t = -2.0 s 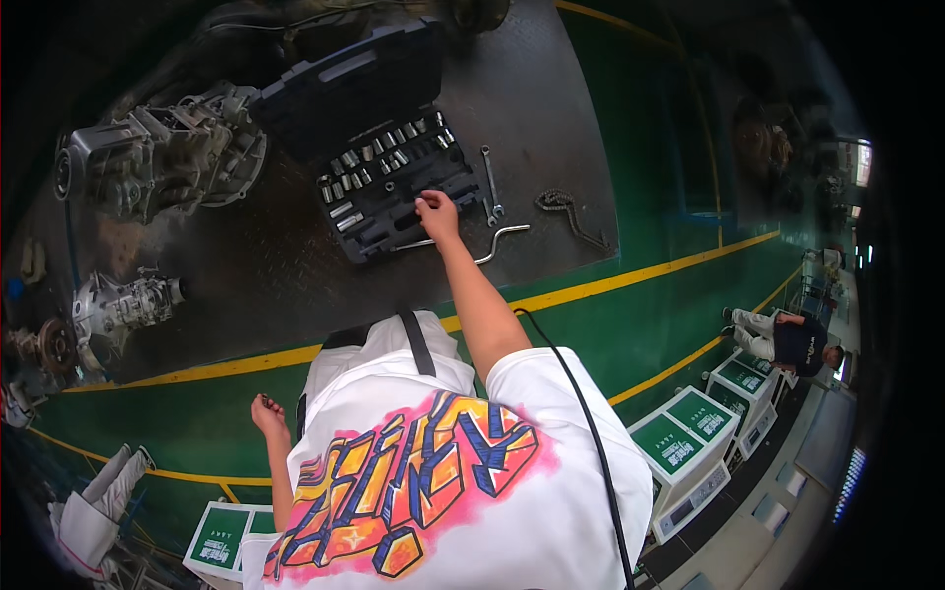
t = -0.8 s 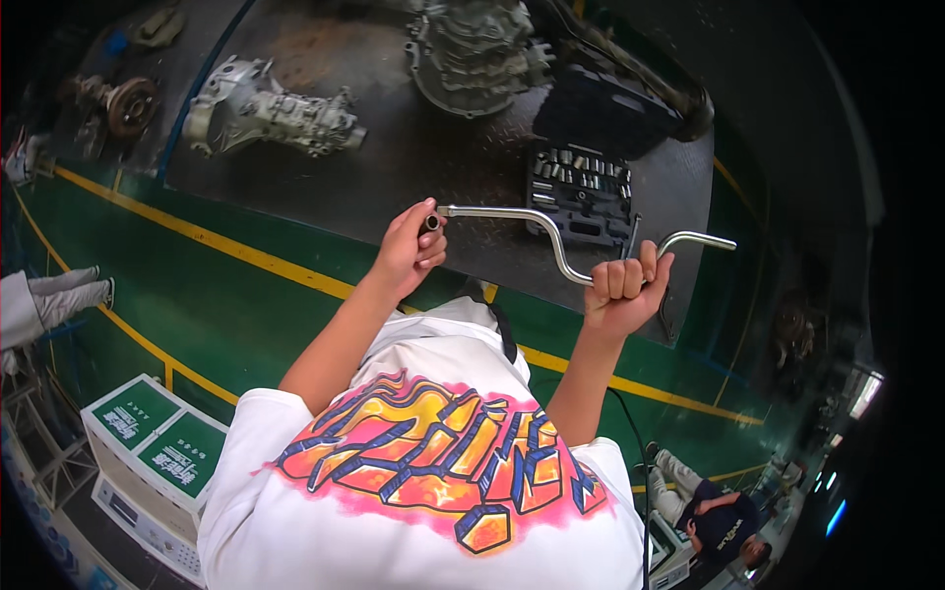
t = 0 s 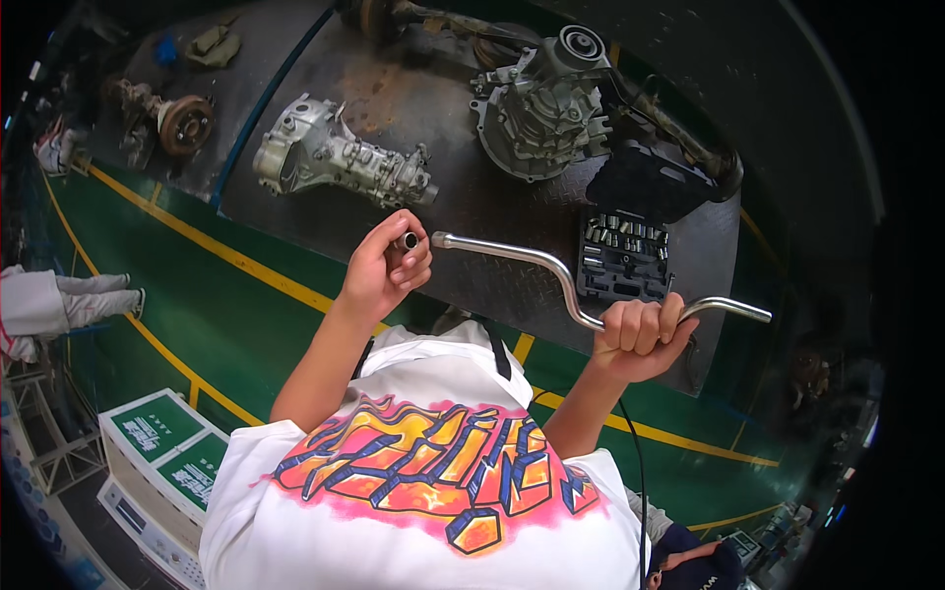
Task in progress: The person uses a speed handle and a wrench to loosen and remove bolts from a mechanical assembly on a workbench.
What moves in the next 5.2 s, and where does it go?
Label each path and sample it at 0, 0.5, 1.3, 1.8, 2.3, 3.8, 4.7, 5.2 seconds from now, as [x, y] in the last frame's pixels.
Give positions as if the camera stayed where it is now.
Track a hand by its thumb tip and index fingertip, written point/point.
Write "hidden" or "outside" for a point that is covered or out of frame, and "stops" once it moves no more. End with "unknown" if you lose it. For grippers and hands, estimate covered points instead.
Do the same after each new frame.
chrome speed handle: [576, 311] [597, 304] [502, 286] [514, 253] [513, 309] [318, 158] hidden hidden
chrome socket: [406, 240] [459, 163] hidden hidden hidden [335, 157] hidden hidden
left hand: [404, 215]/[418, 232] [448, 137]/[465, 143] [470, 95]/[461, 100] [523, 116]/[521, 121] [522, 137]/[535, 154] [312, 242]/[317, 244] [409, 127]/[395, 127] [385, 78]/[369, 112]
right hand: [701, 315]/[667, 332] [703, 352]/[666, 359] [520, 330]/[500, 321] [513, 286]/[509, 296] [502, 354]/[490, 350] [391, 145]/[390, 173] [401, 91]/[408, 122] [407, 93]/[400, 99]

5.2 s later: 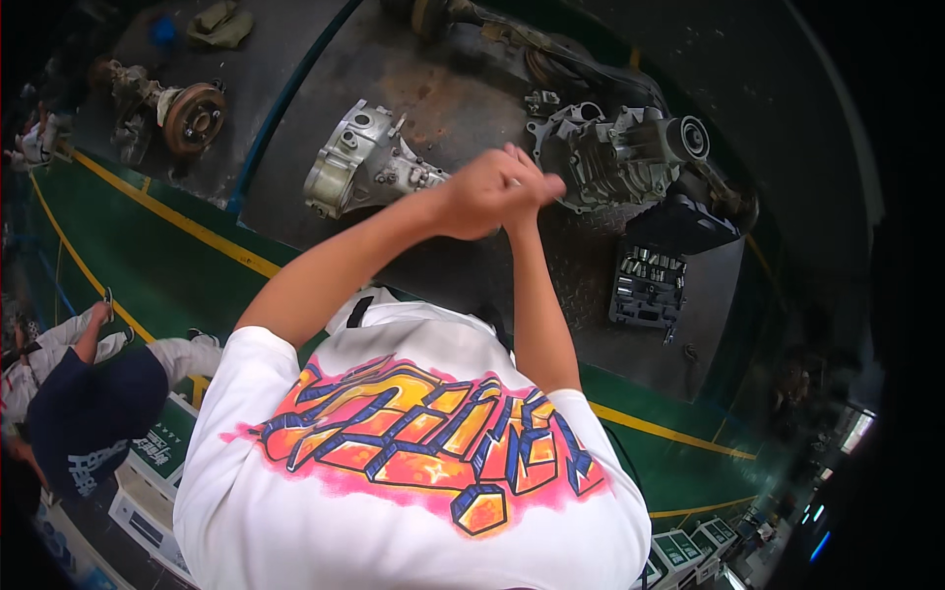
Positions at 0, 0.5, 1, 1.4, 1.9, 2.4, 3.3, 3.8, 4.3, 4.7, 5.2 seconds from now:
chrome speed handle: hidden [522, 204] [497, 192] [506, 201] [501, 183] [506, 156] [572, 173] [536, 164] [591, 191] [578, 202] [492, 182]
left hand: [555, 179]/[513, 198] [558, 153]/[506, 179] [521, 145]/[493, 172] [531, 112]/[502, 143] [525, 127]/[490, 165] [545, 153]/[510, 175] [578, 165]/[556, 169] [598, 185]/[578, 183] [601, 180]/[580, 193] [594, 194]/[570, 204] [599, 191]/[580, 194]
right hand: [512, 147]/[500, 149] [517, 183]/[505, 194] [491, 171]/[492, 190] [497, 197]/[488, 195] [490, 167]/[495, 183] [508, 147]/[510, 168] [519, 135]/[515, 143] [520, 126]/[509, 136] [541, 141]/[531, 148] [512, 146]/[516, 145] [460, 156]/[471, 158]

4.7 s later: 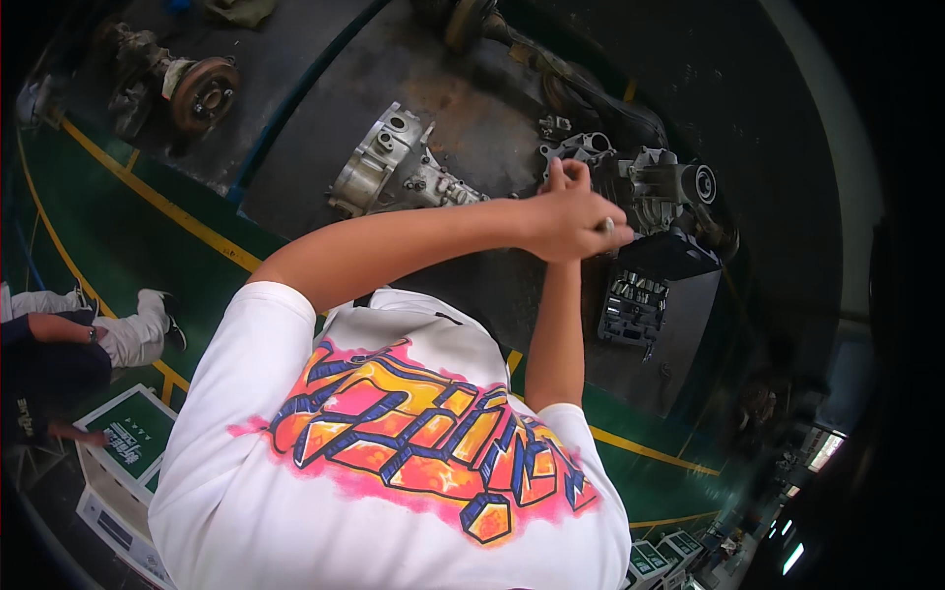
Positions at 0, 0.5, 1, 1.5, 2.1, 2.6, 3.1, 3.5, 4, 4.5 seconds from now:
chrome speed handle: [605, 226] [529, 201] [549, 196] [567, 192] [549, 226] [556, 236] [554, 236] [588, 230] [654, 281] [643, 297]
chrome socket: hidden hidden hidden hidden [470, 222] [473, 227] [473, 220] [489, 217] [560, 222] [544, 240]
long steel bolt: hidden hidden hidden hidden hidden hidden hidden hidden [522, 208] [505, 231]
left hand: [629, 222]/[603, 228] [630, 219]/[610, 219] [668, 139]/[640, 155] [556, 123]/[567, 134] [479, 229]/[477, 215] [480, 228]/[476, 219] [473, 225]/[476, 216] [486, 224]/[489, 216] [457, 174]/[451, 146] [439, 134]/[481, 151]
right hand: [544, 168]/[547, 167] [495, 172]/[503, 174] [576, 155]/[587, 138] [571, 165]/[572, 188] [574, 187]/[568, 214] [587, 194]/[581, 226] [574, 188]/[580, 214] [624, 186]/[622, 209] [716, 279]/[698, 306] [709, 289]/[692, 315]

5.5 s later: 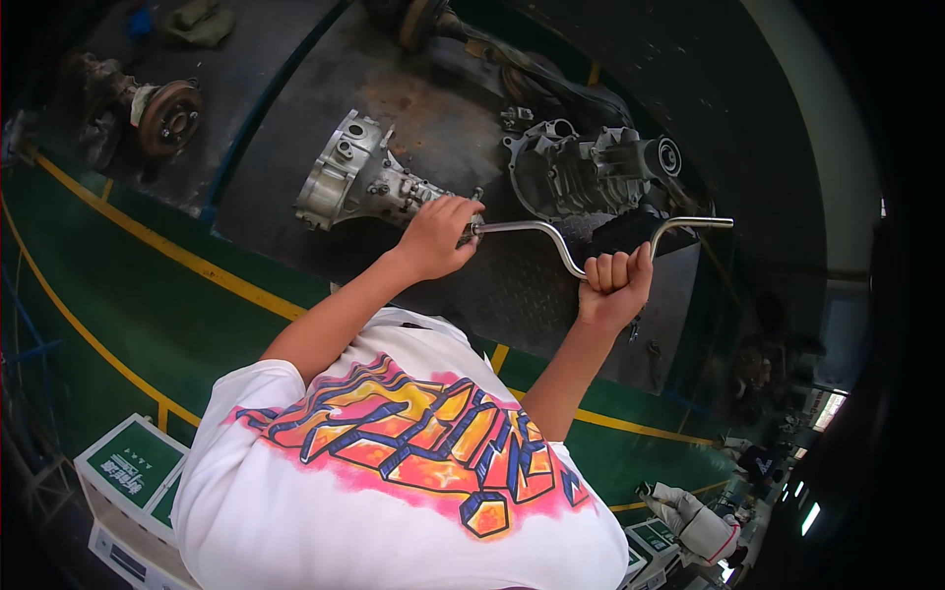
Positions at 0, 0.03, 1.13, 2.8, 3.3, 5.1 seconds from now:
chrome speed handle: [576, 270] [572, 269] [597, 257] [527, 200] [535, 148] [505, 217]
chrome socket: [471, 229] [466, 227] [473, 186] hidden hidden hidden
left hand: [471, 236]/[477, 207] [466, 232]/[472, 202] [436, 188]/[450, 186] [596, 238]/[588, 233] [567, 144]/[548, 158] [611, 235]/[587, 239]
right hand: [648, 243]/[631, 280] [642, 241]/[626, 278] [680, 247]/[659, 274] [513, 147]/[501, 169] [428, 182]/[434, 200] [449, 183]/[457, 203]

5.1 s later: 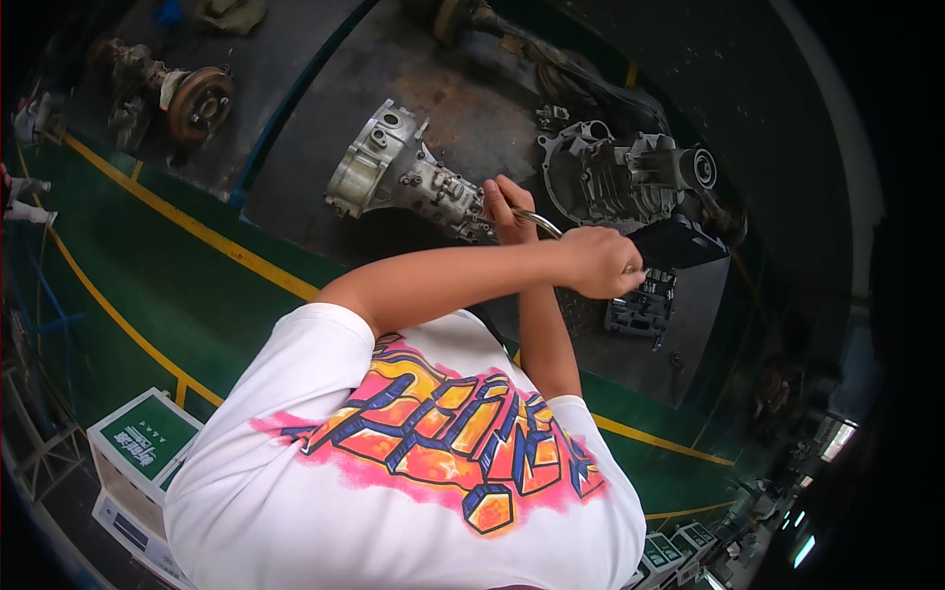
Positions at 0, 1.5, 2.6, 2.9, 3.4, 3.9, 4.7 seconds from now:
chrome speed handle: [537, 221] [518, 200] [582, 190] [529, 173] [561, 170] [557, 169] [576, 201]
left hand: [643, 250]/[619, 250] [606, 157]/[590, 166] [614, 180]/[590, 186] [603, 120]/[575, 140] [593, 139]/[564, 154] [591, 160]/[570, 169] [547, 122]/[546, 103]
right hand: [483, 182]/[490, 203] [558, 189]/[528, 202] [558, 149]/[549, 163] [505, 164]/[506, 183] [535, 148]/[535, 158] [531, 124]/[531, 130] [603, 183]/[582, 204]

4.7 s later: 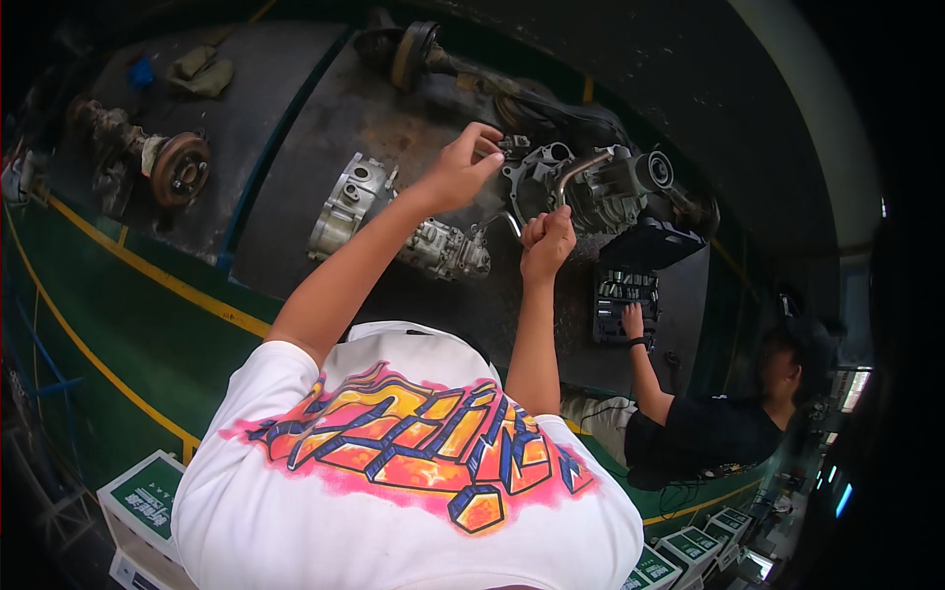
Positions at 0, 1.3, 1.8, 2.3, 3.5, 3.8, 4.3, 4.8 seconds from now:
chrome speed handle: [540, 223] [439, 180] [428, 147] [432, 162] [414, 180] [455, 162] [415, 169] [406, 163]
left hand: [500, 155]/[498, 136] [477, 103]/[474, 127] [432, 95]/[427, 116] [503, 177]/[480, 188] [464, 108]/[450, 128] [522, 207]/[496, 206] [508, 174]/[480, 185] [460, 83]/[444, 112]
right hand: [563, 202]/[546, 225] [444, 159]/[433, 184] [418, 137]/[419, 152] [407, 132]/[413, 152] [395, 179]/[394, 192] [441, 133]/[434, 157] [396, 135]/[395, 153] [386, 160]/[382, 169]

